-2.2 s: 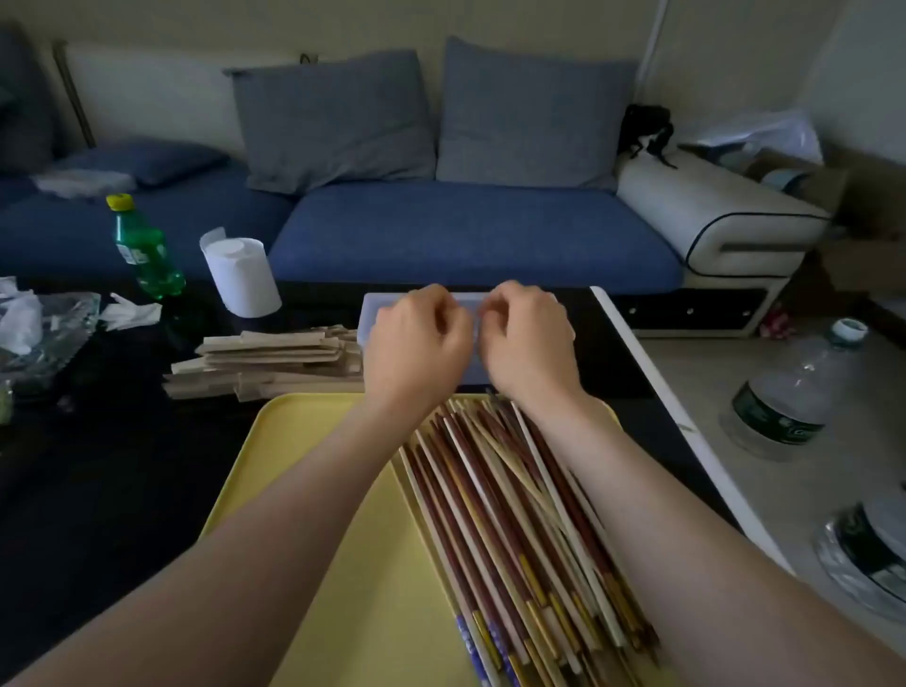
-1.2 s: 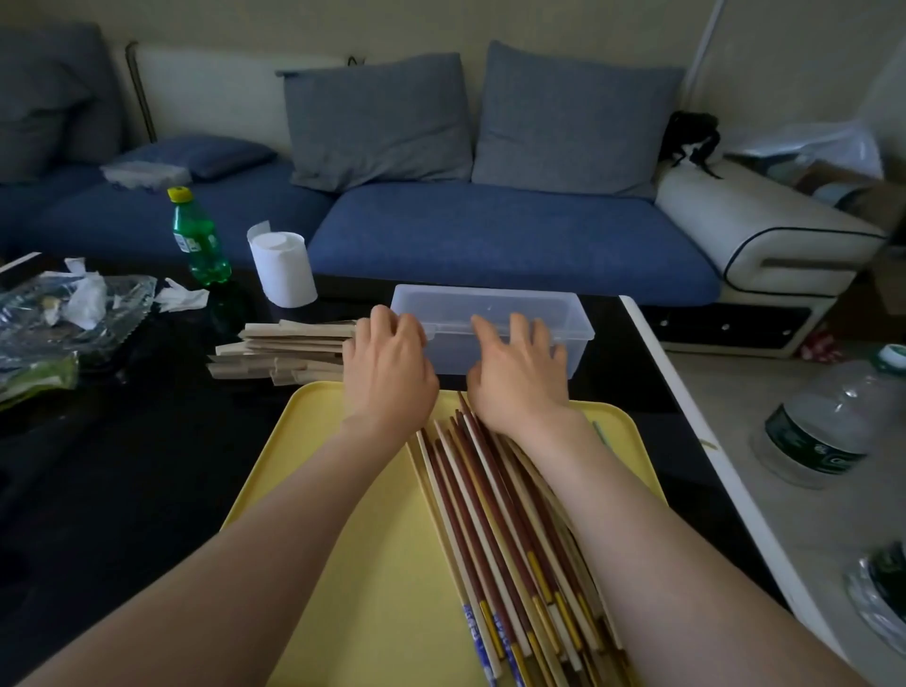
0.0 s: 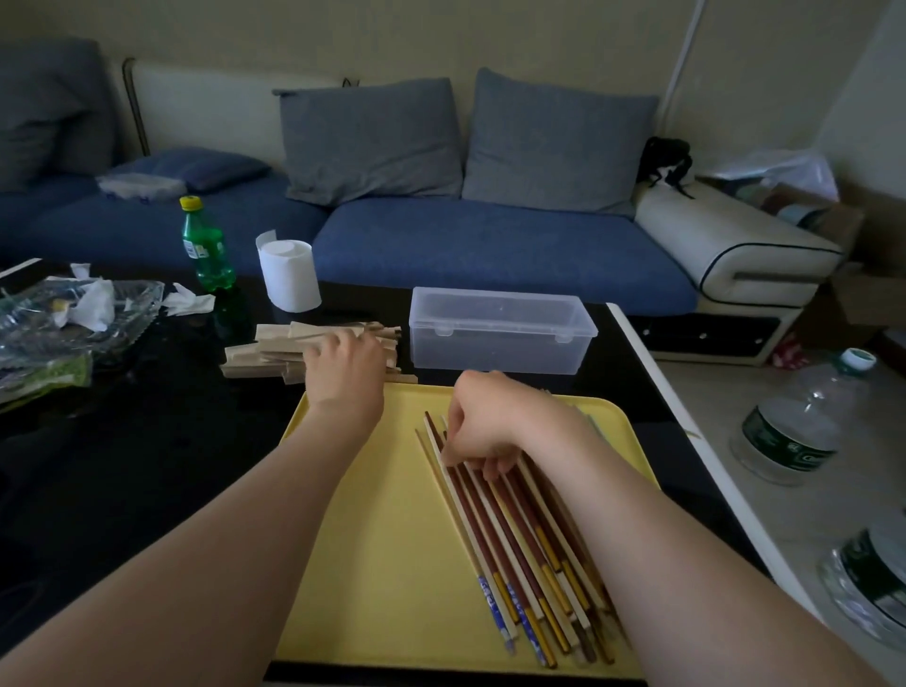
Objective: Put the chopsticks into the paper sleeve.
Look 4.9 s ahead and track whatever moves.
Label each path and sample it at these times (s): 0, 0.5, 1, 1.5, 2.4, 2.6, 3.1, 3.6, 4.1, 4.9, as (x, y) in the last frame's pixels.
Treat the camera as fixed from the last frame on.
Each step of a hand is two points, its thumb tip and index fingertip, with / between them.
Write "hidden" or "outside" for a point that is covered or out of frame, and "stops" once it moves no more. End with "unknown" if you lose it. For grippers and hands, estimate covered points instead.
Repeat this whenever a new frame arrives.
wooden chopstick with blue patterned end: (463, 538) (464, 535) (444, 497) (509, 362) (607, 399) (578, 402) (568, 408) (540, 392) (447, 432) (417, 487)
brown paper sleeve: hidden hidden hidden (441, 369) (466, 400) (471, 407) (466, 406) (474, 374) (442, 371) (433, 419)
left hand: (356, 380)/(355, 342) (376, 363)/(380, 347) (369, 364)/(372, 355) (462, 364)/(450, 380) (490, 412)/(479, 426) (497, 420)/(484, 433) (493, 416)/(490, 418) (484, 327)/(453, 365) (452, 371)/(439, 380) (424, 440)/(430, 432)
right hand: (457, 449)/(462, 447) (438, 484)/(452, 467) (427, 436)/(443, 439) (498, 347)/(502, 362) (541, 381)/(571, 393) (511, 407)/(497, 380) (581, 374)/(600, 393) (575, 387)/(564, 393) (495, 431)/(489, 464) (487, 497)/(485, 439)

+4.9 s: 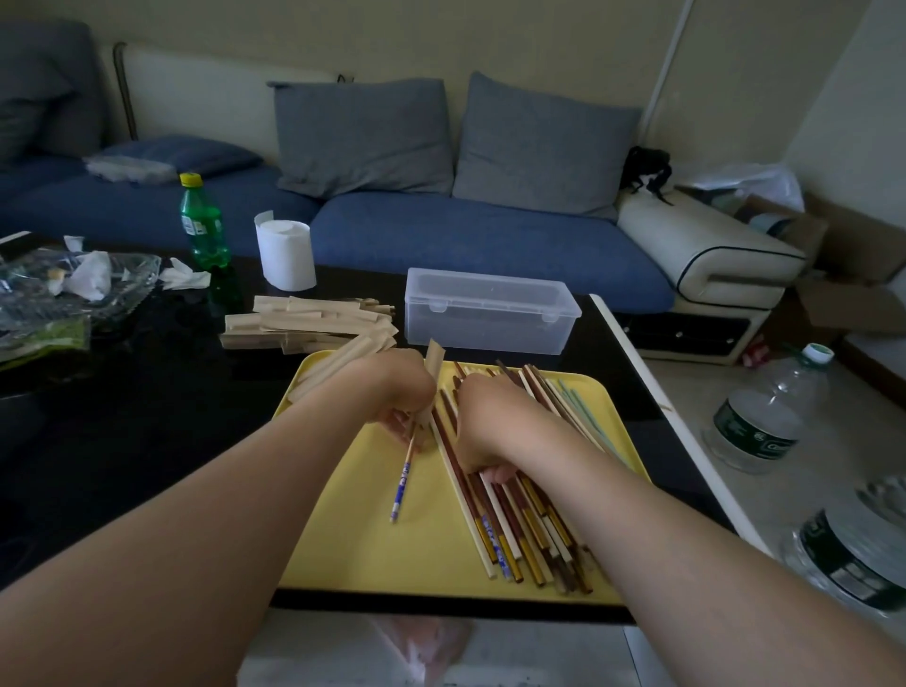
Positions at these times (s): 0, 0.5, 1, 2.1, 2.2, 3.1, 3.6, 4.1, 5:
wooden chopstick with blue patterned end: (413, 442) (413, 438) (443, 384) (456, 377) (457, 377) (387, 470) (346, 464) (310, 487) (310, 487)
wooden chopstick with blue patterned end: (471, 489) (469, 500) (501, 472) (468, 390) (465, 384) (396, 471) (351, 464) (314, 487) (314, 487)
brown paper sleeve: (428, 385) (429, 383) (436, 335) (434, 320) (437, 321) (395, 422) (367, 417) (335, 457) (335, 457)
brown paper sleeve: (344, 360) (344, 360) hidden hidden hidden hidden (360, 337) (365, 333) (416, 342)
left hand: (418, 404)/(424, 397) (419, 400)/(422, 395) (439, 347)/(434, 348) (448, 322)/(444, 327) (452, 327)/(447, 332) (364, 372)/(352, 337) (337, 344)/(345, 327) (353, 327)/(360, 321) (436, 359)/(429, 335)
right hand: (478, 454)/(476, 405) (450, 466)/(459, 455) (473, 434)/(488, 438) (478, 423)/(479, 430) (473, 424)/(476, 430) (403, 442)/(405, 446) (373, 433)/(376, 441) (335, 426)/(354, 438) (436, 445)/(451, 458)

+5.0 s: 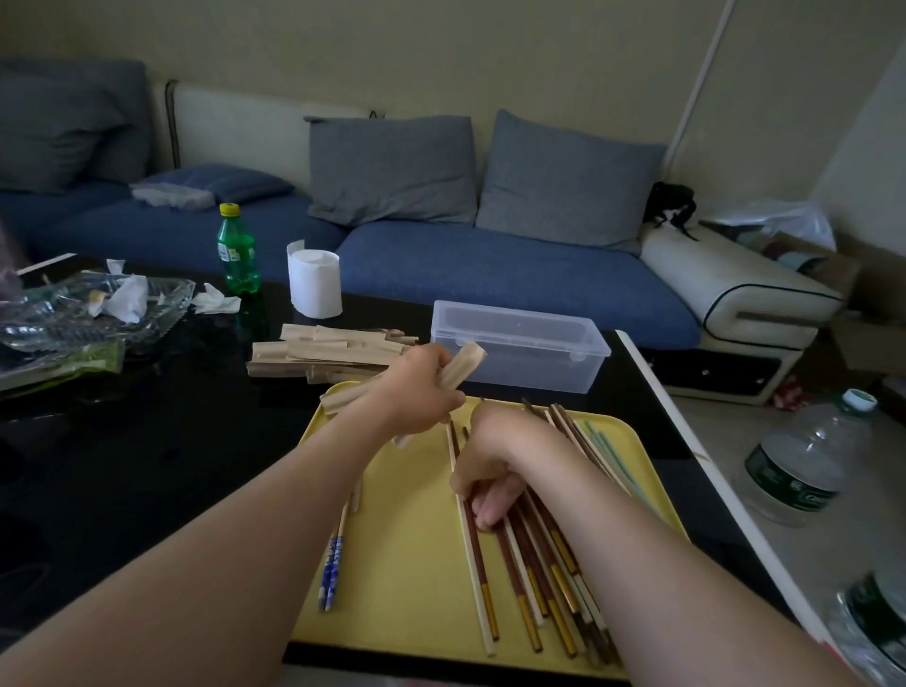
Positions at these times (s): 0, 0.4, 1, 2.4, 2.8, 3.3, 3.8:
dark red chopstick with gold end: (473, 531) (508, 471) (517, 390) (474, 415) (464, 425) (464, 443) (458, 421)
dark red chopstick with gold end: hidden hidden hidden hidden hidden (529, 502) (512, 445)
brown paper sleeve: (446, 380) (435, 376) (426, 374) (447, 350) (458, 363) (465, 382) (457, 363)
left hand: (463, 396)/(457, 370) (442, 389)/(447, 368) (402, 392)/(431, 362) (461, 369)/(447, 355) (461, 375)/(448, 367) (467, 399)/(457, 391) (461, 376)/(455, 367)
right hand: (461, 487)/(476, 501) (485, 414)/(502, 421) (517, 384)/(540, 406) (461, 391)/(478, 381) (486, 424)/(494, 429) (523, 479)/(536, 463) (494, 429)/(505, 435)

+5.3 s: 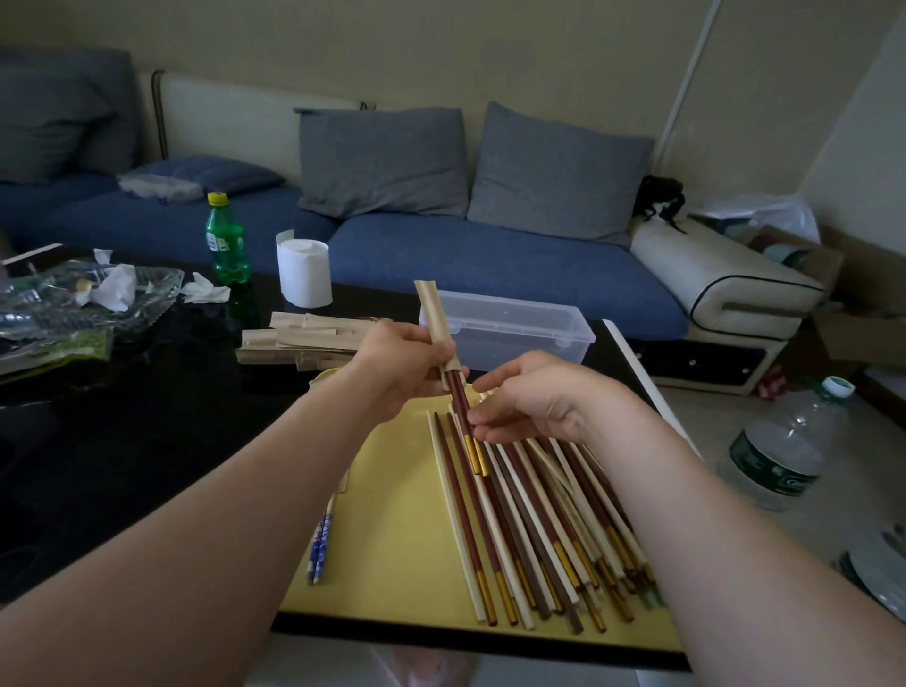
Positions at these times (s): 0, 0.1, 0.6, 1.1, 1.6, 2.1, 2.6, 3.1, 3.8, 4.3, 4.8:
dark red chopstick with gold end: (456, 394) (455, 392) (400, 490) (358, 494) (341, 488) stops
dark red chopstick with gold end: (464, 395) (463, 394) (408, 490) (365, 494) (349, 489) stops
pale wooden chopstick: (453, 514) (453, 514) (453, 514) (453, 514) (453, 514) (453, 514) (463, 514) (453, 504) (449, 437) (451, 464) (439, 404)
brown paper sleeve: (437, 327) (438, 329) (398, 423) (370, 438) (359, 444) stops
brown paper sleeve: hidden hidden hidden (386, 362) (396, 357) (414, 371) (413, 379) (420, 378) (406, 357) (412, 348) (425, 354)
left hand: (453, 347)/(445, 344) (453, 348)/(446, 346) (375, 360)/(365, 358) (375, 364)/(378, 348) (387, 360)/(389, 338) (427, 386)/(414, 376) (424, 355)/(439, 382) (418, 374)/(420, 370) (403, 346)/(417, 348) (417, 350)/(425, 351) (428, 351)/(439, 353)
right hand: (474, 424)/(472, 394) (472, 420)/(472, 391) (402, 452)/(403, 467) (360, 467)/(389, 476) (388, 438)/(406, 444) (437, 477)/(453, 477) (433, 489)/(461, 491) (452, 460)/(457, 458) (450, 428)/(454, 433) (440, 441)/(453, 442) (442, 423)/(457, 394)

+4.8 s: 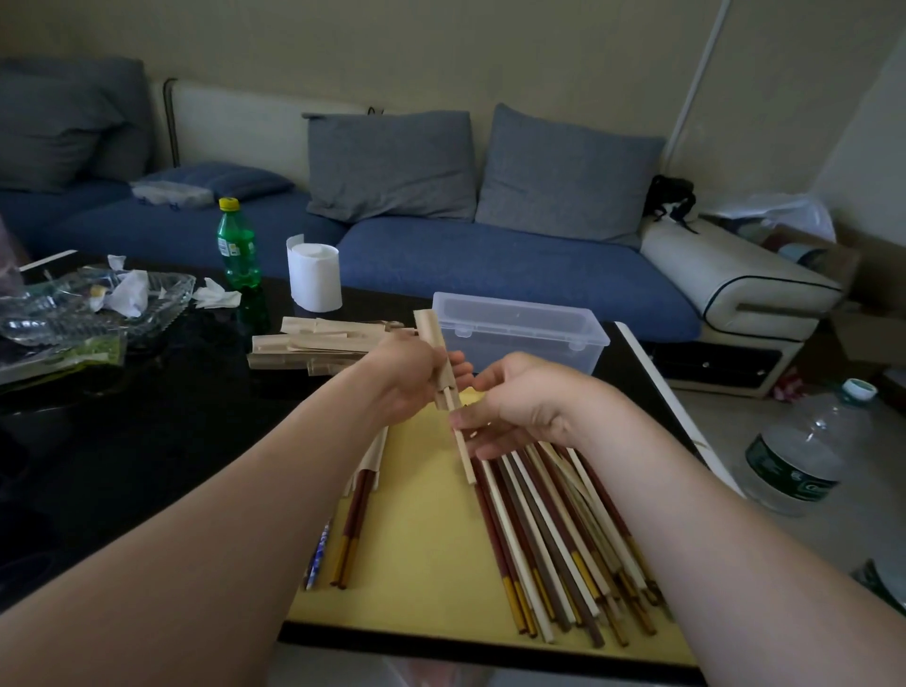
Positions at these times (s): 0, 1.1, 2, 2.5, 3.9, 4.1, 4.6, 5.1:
pale wooden chopstick: (454, 411) (435, 440) (458, 414) (458, 421) (386, 510) stops
pale wooden chopstick: hidden (498, 475) (474, 475) (464, 429) (393, 508) stops
brown paper sleeve: (437, 358) (441, 378) (450, 355) (456, 369) (392, 430) stops
brown paper sleeve: hidden hidden hidden hidden (403, 366) (405, 374) (437, 359) (490, 396)
left hand: (441, 355)/(452, 358) (442, 379)/(435, 379) (453, 354)/(451, 354) (462, 368)/(461, 381) (383, 380)/(383, 362) (383, 373)/(382, 362) (446, 345)/(422, 354) (507, 404)/(503, 412)
right hand: (456, 430)/(471, 399) (479, 440)/(493, 447) (470, 437)/(470, 440) (467, 426)/(469, 418) (473, 417)/(473, 411) (506, 409)/(507, 390) (546, 427)/(543, 417) (619, 439)/(616, 423)

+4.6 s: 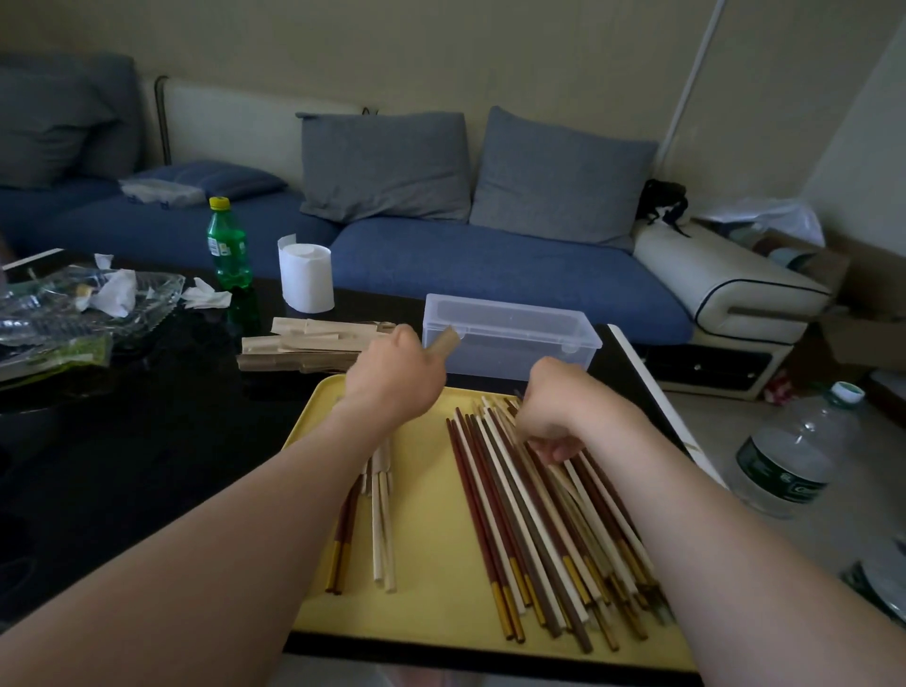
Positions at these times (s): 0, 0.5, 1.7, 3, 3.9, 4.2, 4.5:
light bamboo chopstick: hidden (651, 504) (555, 485) (494, 456) (484, 416) (496, 415) (495, 414)
light bamboo chopstick: hidden hidden hidden (586, 492) (544, 493) (529, 480) (514, 440)
brown paper sleeve: (429, 361) (482, 399) (463, 382) (491, 388) (459, 352) (482, 358) (477, 358)
left hand: (438, 347)/(414, 356) (500, 407)/(495, 415) (466, 373)/(482, 377) (504, 387)/(497, 393) (466, 348)/(462, 352) (486, 356)/(489, 361) (480, 354)/(487, 358)
right hand: (538, 430)/(536, 420) (611, 443)/(608, 427) (516, 431)/(511, 435) (568, 448)/(578, 427) (537, 477)/(531, 473) (517, 446)/(518, 441) (516, 450)/(512, 425)

